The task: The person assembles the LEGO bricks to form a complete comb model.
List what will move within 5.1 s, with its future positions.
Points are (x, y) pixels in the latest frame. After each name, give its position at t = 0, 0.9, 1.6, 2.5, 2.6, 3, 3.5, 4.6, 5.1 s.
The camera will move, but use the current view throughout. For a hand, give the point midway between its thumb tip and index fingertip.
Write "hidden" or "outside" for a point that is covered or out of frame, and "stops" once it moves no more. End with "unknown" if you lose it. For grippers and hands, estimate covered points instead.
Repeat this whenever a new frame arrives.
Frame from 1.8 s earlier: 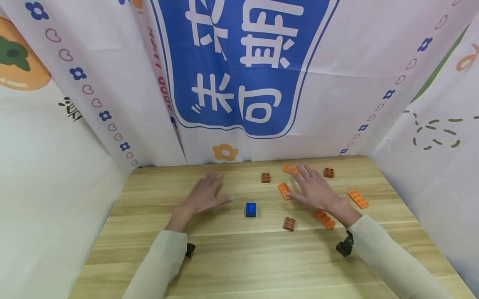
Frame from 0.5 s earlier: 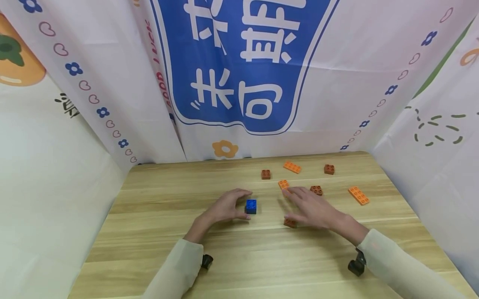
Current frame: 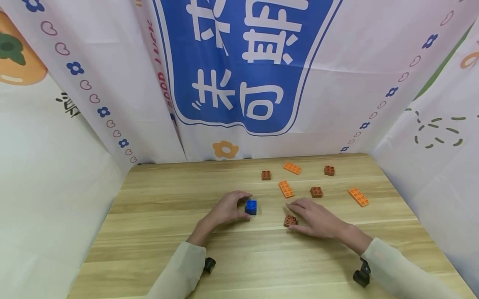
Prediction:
brown square LEGO brick: (290, 221) (289, 220) (280, 210) (265, 203) (264, 202) (258, 201) (255, 202) stops
right hand: (281, 215) (280, 220) (273, 211) (258, 204) (256, 203) (250, 202) (246, 203) stops

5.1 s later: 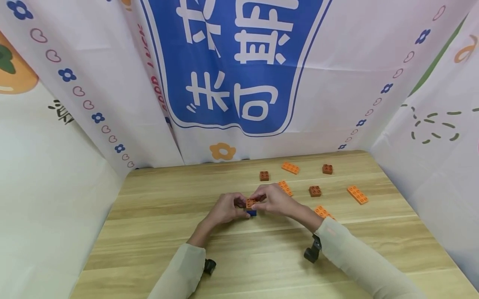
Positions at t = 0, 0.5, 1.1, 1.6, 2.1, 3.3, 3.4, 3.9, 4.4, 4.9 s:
right hand: (244, 204) (244, 204) (244, 203) (250, 203) (263, 196) (275, 187) stops

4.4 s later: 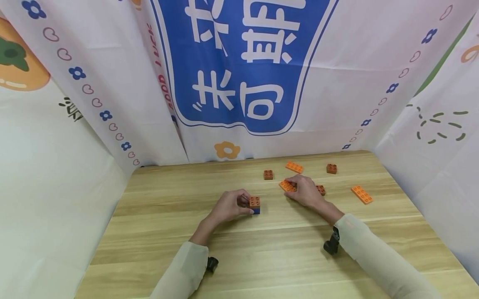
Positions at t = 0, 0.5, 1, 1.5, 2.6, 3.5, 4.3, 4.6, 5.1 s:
orange flat LEGO plate: (288, 187) (289, 188) (289, 188) (285, 192) (270, 197) (262, 199) stops
right hand: (278, 186) (279, 186) (279, 187) (275, 191) (261, 198) (253, 200) (250, 202) stops

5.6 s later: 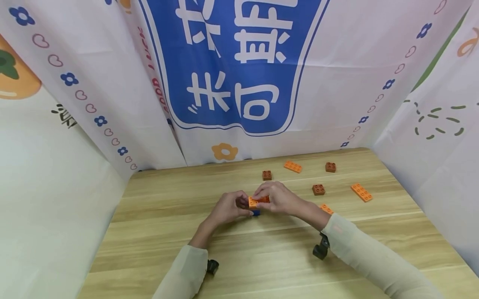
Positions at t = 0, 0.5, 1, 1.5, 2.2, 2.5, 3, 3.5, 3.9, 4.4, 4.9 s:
right hand: (247, 203) (247, 202) (247, 203) (247, 200) (258, 188) (261, 185) (263, 179) stops

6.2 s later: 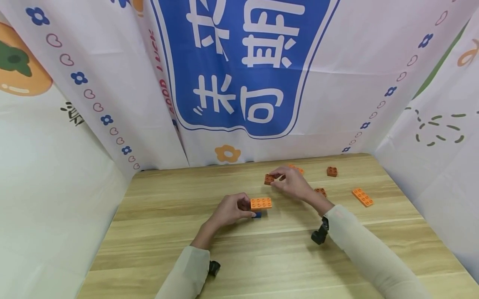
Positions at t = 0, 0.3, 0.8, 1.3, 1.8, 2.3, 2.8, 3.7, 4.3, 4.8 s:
brown square LEGO brick: (269, 179) (268, 179) (266, 182) (261, 189) (259, 194) (258, 199) stops
right hand: (263, 179) (262, 179) (259, 183) (256, 189) (253, 195) (252, 200) stops

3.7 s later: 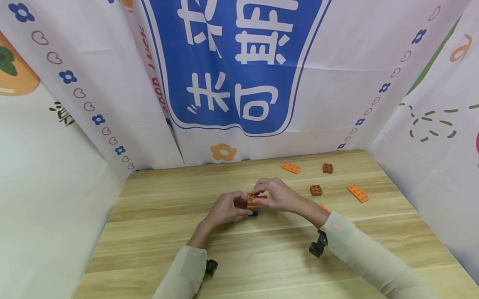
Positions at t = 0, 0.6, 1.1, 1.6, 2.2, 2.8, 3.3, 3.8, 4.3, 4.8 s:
right hand: (244, 199) (244, 199) (244, 198) (245, 198) (253, 197) (267, 185) (275, 177) (278, 173) (282, 169) (283, 169)

